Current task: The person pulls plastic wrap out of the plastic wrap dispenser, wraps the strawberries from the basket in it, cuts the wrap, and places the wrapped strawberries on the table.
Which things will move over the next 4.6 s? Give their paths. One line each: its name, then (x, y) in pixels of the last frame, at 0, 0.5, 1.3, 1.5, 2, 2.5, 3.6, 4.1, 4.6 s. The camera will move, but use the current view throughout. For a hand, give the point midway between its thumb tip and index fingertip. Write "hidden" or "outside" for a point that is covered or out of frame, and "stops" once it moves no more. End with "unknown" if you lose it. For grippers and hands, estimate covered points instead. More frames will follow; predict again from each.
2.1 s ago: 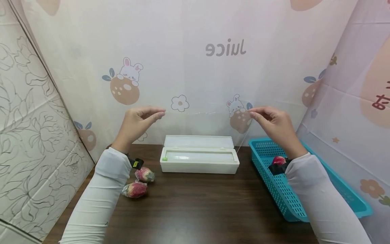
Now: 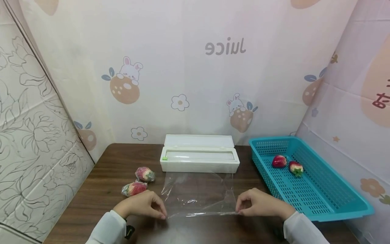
red strawberry with green leaves: (296, 168) (296, 168) (296, 168) (296, 168) (296, 168) hidden (292, 165) (292, 158) (291, 150)
left hand: (170, 218) (169, 226) (166, 226) (168, 217) (176, 198) stops
right hand: (245, 214) (240, 225) (238, 222) (239, 218) (242, 204) (274, 164) (295, 166) unknown

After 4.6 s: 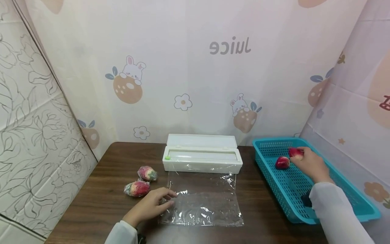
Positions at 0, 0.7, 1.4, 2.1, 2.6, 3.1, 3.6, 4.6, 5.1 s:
clear plastic wrap sheet: (202, 198) (201, 198) (201, 195) (201, 195) (201, 193) (202, 191) stops
red strawberry with green leaves: (296, 152) (245, 165) (203, 206) (201, 208) (201, 208) (202, 206) (202, 209) (201, 204) (200, 201)
left hand: (180, 201) (180, 203) (184, 204) (189, 224) (186, 221) (187, 211) (190, 206) (195, 205) (192, 199)
right hand: (301, 154) (250, 168) (210, 208) (220, 221) (227, 227) (227, 220) (223, 211) (215, 201) (222, 196)

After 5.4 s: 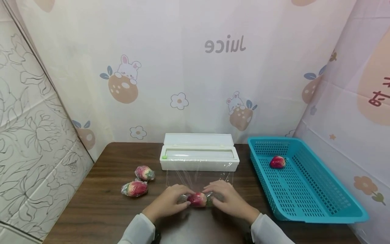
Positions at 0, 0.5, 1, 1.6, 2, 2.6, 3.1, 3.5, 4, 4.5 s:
clear plastic wrap sheet: (199, 185) (199, 182) (199, 180) (199, 177) stops
red strawberry with green leaves: (199, 199) (198, 197) (198, 193) (199, 186) (198, 182) (198, 180) (198, 180) (198, 177) stops
left hand: (198, 201) (199, 199) (200, 195) (199, 188) (199, 184) (196, 181) (196, 178) (194, 176) (194, 176) (189, 175)
right hand: (214, 197) (208, 200) (208, 195) (207, 186) (208, 183) (211, 179) (213, 176) (213, 175) (214, 180) (215, 176)

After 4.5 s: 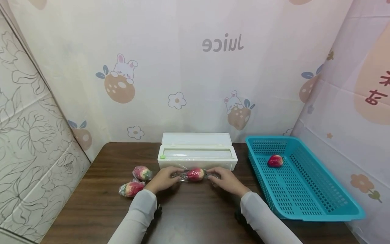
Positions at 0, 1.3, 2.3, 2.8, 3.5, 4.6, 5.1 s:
green slide cutter: (163, 157) (163, 157) (163, 156) (164, 156) (165, 157) (171, 157) (176, 158)
left hand: (188, 175) (168, 158) (168, 158) (169, 158) (172, 159) (177, 159) (180, 158)
right hand: (213, 176) (210, 176) (239, 158) stops

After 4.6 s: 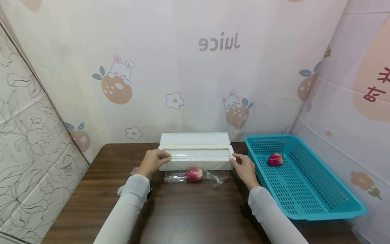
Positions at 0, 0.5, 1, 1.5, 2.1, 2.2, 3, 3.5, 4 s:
green slide cutter: (170, 158) (174, 158) (177, 158) (180, 158) (181, 158) (182, 158) (186, 157) (188, 158) (190, 158)
left hand: (176, 160) (179, 159) (183, 159) (186, 159) (187, 159) (187, 159) (192, 158) (194, 158) (196, 159)

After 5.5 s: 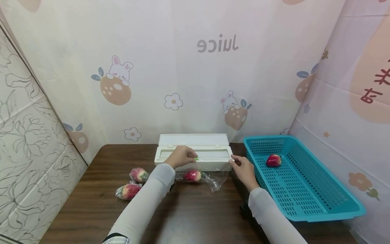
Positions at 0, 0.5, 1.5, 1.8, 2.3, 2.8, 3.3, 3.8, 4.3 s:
green slide cutter: (196, 159) (200, 159) (208, 159) (208, 159) (212, 159) (216, 158) (218, 159) (220, 159) (225, 159)
left hand: (203, 161) (205, 160) (215, 159) (216, 161) (218, 161) (222, 161) (225, 160) (228, 161) (230, 160)

